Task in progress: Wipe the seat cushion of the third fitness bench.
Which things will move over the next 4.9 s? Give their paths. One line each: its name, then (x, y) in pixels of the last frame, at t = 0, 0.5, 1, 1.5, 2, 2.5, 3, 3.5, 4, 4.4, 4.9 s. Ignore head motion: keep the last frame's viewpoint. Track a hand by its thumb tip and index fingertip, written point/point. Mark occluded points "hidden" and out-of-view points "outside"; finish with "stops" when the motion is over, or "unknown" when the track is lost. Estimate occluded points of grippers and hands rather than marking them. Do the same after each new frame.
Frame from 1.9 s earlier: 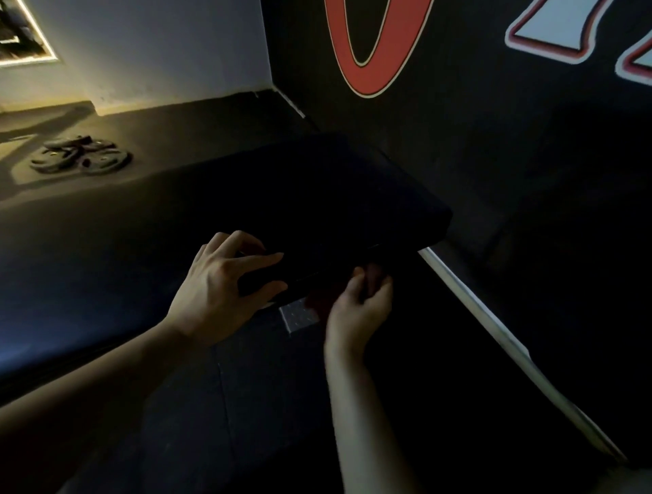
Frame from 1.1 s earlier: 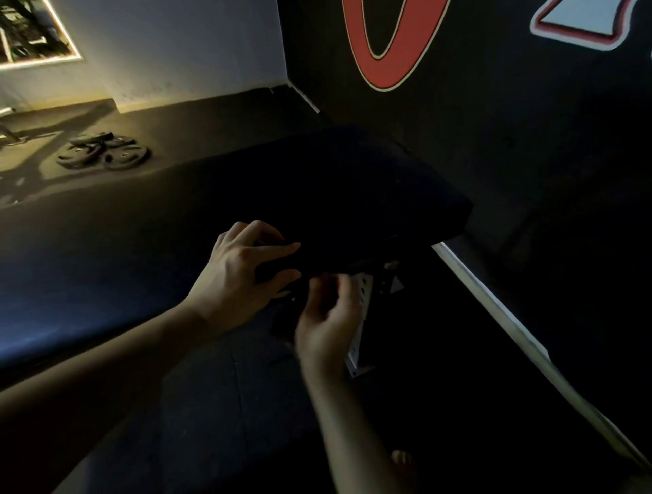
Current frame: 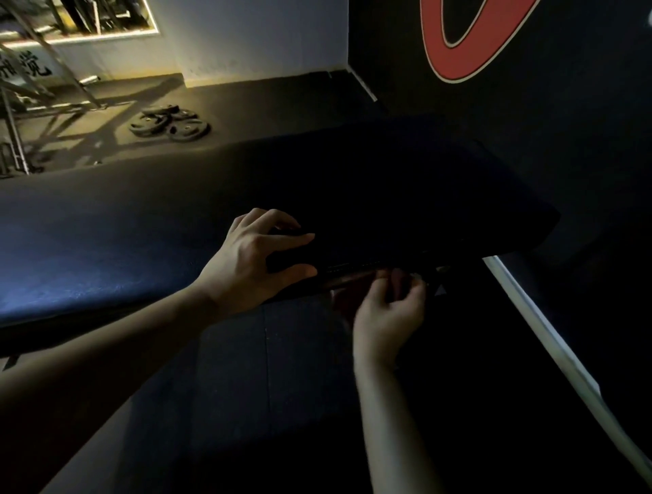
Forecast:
dark red cleaning cloth: (365, 293) (305, 311) (367, 308) (440, 276) (394, 283) (297, 318) (376, 287) (480, 260) (573, 223) (552, 207) (491, 158)
left hand: (311, 265)/(312, 235) (311, 264)/(312, 236) (311, 266)/(312, 236) (310, 263)/(312, 235) (311, 264)/(311, 236) (311, 264)/(312, 237) (310, 264)/(311, 236) (401, 244)/(390, 225) (501, 197)/(485, 185) (530, 173)/(488, 172) (516, 177)/(485, 164)
right hand: (378, 278)/(393, 272) (318, 287)/(333, 277) (389, 277)/(394, 283) (453, 270)/(475, 268) (391, 275)/(409, 273) (296, 305)/(305, 298) (391, 276)/(389, 281) (490, 248)/(488, 254) (566, 213)/(577, 208) (540, 196)/(537, 191) (496, 154)/(492, 151)

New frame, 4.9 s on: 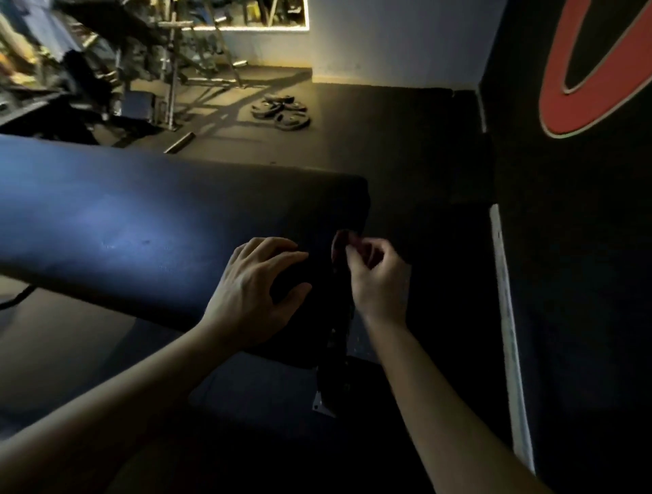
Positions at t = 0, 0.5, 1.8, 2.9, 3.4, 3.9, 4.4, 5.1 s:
dark red cleaning cloth: (347, 250) (355, 314) (353, 323) (361, 242) (381, 283) (371, 209) (373, 213) (362, 184)
left hand: (308, 284)/(305, 256) (311, 282)/(312, 257) (302, 282)/(311, 254) (293, 281)/(308, 258) (309, 273)/(306, 257) (343, 214)/(331, 196) (350, 187)/(332, 182) (339, 168)/(304, 167)
right hand: (350, 248)/(358, 243) (339, 311)/(339, 301) (336, 315)/(333, 299) (353, 250)/(357, 244) (380, 269)/(390, 254) (364, 209)/(364, 206) (368, 210)/(367, 206) (354, 178)/(351, 177)

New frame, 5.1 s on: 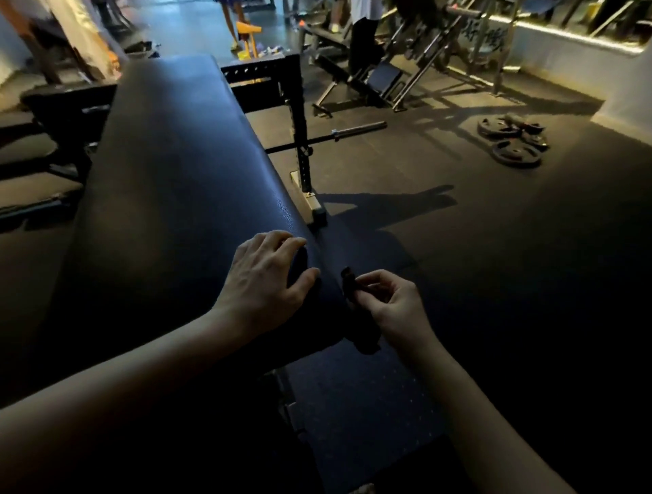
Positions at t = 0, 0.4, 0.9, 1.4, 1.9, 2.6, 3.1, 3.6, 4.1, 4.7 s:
dark red cleaning cloth: (359, 306) (337, 257) (347, 287) (332, 252) (311, 217) (315, 230) (297, 193) (289, 182) (283, 172) (299, 208)
left hand: (317, 270)/(302, 238) (312, 266)/(291, 245) (318, 251)/(288, 241) (308, 255)/(285, 242) (308, 255)/(287, 242) (307, 256)/(287, 242) (309, 256)/(289, 244) (290, 200)/(261, 194) stops
right hand: (354, 291)/(353, 287) (332, 244)/(330, 242) (340, 281)/(338, 280) (324, 251)/(321, 250) (307, 219)/(305, 216) (314, 231)/(310, 230) (295, 195)/(292, 190) (285, 181)/(282, 177) (282, 167)/(280, 165) (297, 206)/(294, 202)

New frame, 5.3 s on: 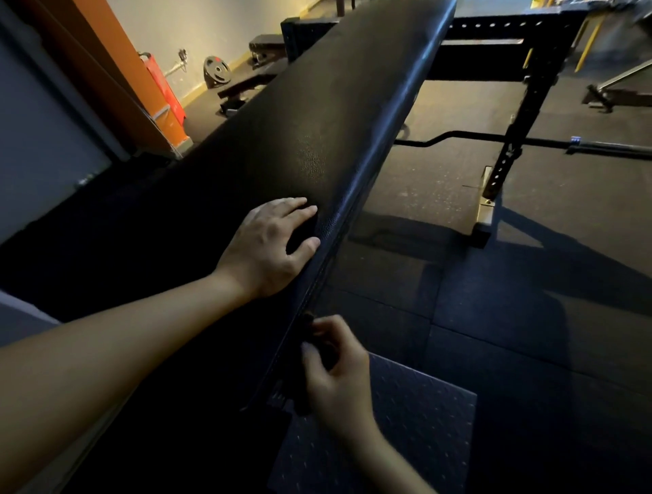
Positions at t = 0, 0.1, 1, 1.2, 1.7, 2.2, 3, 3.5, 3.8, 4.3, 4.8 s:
dark red cleaning cloth: (311, 354) (342, 281) (375, 225) (369, 240) (376, 210) (400, 156) (390, 160) (377, 195) (408, 123) (396, 145) (393, 150)
left hand: (315, 237)/(313, 207) (317, 237)/(313, 207) (335, 198)/(326, 181) (351, 183)/(331, 176) (347, 187)/(329, 178) (346, 186)/(329, 175) (348, 188)/(331, 176) (347, 186)/(331, 175) (368, 169)/(341, 158) (380, 130)/(372, 120) (380, 130)/(373, 119)
right hand: (305, 339)/(302, 332) (336, 280)/(338, 267) (372, 211)/(387, 211) (355, 251)/(371, 239) (364, 219)/(374, 222) (389, 153)/(397, 155) (387, 166)/(379, 164) (374, 201)/(368, 190) (407, 123)/(404, 115) (393, 152)/(388, 141) (392, 158)/(384, 147)

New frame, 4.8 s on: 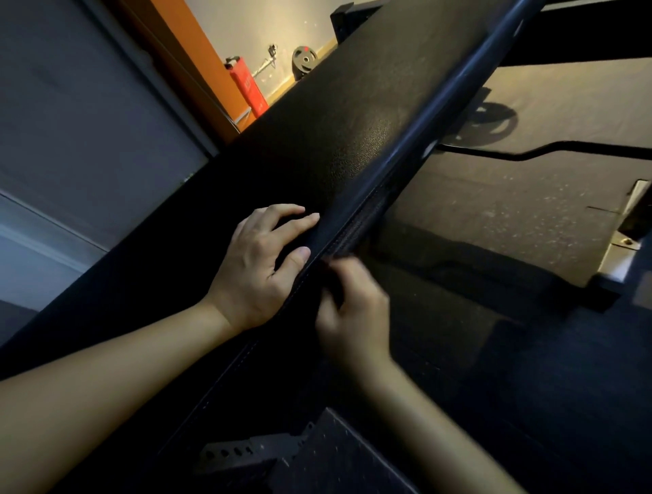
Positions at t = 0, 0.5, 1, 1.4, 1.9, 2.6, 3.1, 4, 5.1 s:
dark red cleaning cloth: (332, 273) (334, 288) (339, 234) (381, 221) (331, 275) (378, 217) (472, 97) (420, 174) (463, 102)
left hand: (305, 246)/(314, 216) (307, 247)/(316, 216) (303, 245)/(315, 216) (301, 244)/(314, 216) (298, 241)/(314, 219) (313, 251)/(314, 219) (424, 132)/(409, 106) (417, 128)/(410, 108) (415, 129)/(408, 108)
right hand: (326, 289)/(318, 267) (332, 290)/(326, 275) (353, 251)/(341, 228) (366, 206)/(380, 197) (316, 288)/(325, 268) (370, 228)/(378, 210) (478, 82)/(480, 79) (415, 186)/(417, 165) (458, 120)/(461, 105)

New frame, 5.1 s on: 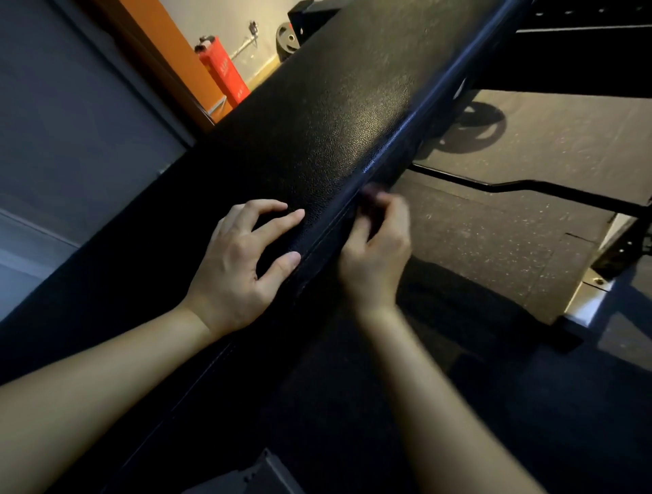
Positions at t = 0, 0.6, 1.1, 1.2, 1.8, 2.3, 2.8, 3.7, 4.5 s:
dark red cleaning cloth: (371, 202) (323, 262) (329, 251) (392, 183) (395, 217) (377, 221) (422, 163) (477, 81) (517, 16)
left hand: (296, 251)/(299, 212) (295, 252)/(299, 214) (293, 249)/(300, 212) (293, 248)/(299, 212) (284, 242)/(300, 215) (287, 231)/(299, 211) (382, 138)/(384, 115) (445, 65)/(448, 54) (446, 64)/(450, 52)
right hand: (364, 224)/(369, 204) (329, 279)/(322, 255) (335, 260)/(325, 240) (395, 188)/(395, 170) (370, 220)/(393, 211) (367, 220)/(384, 213) (410, 156)/(420, 148) (467, 87)/(469, 86) (514, 24)/(514, 27)

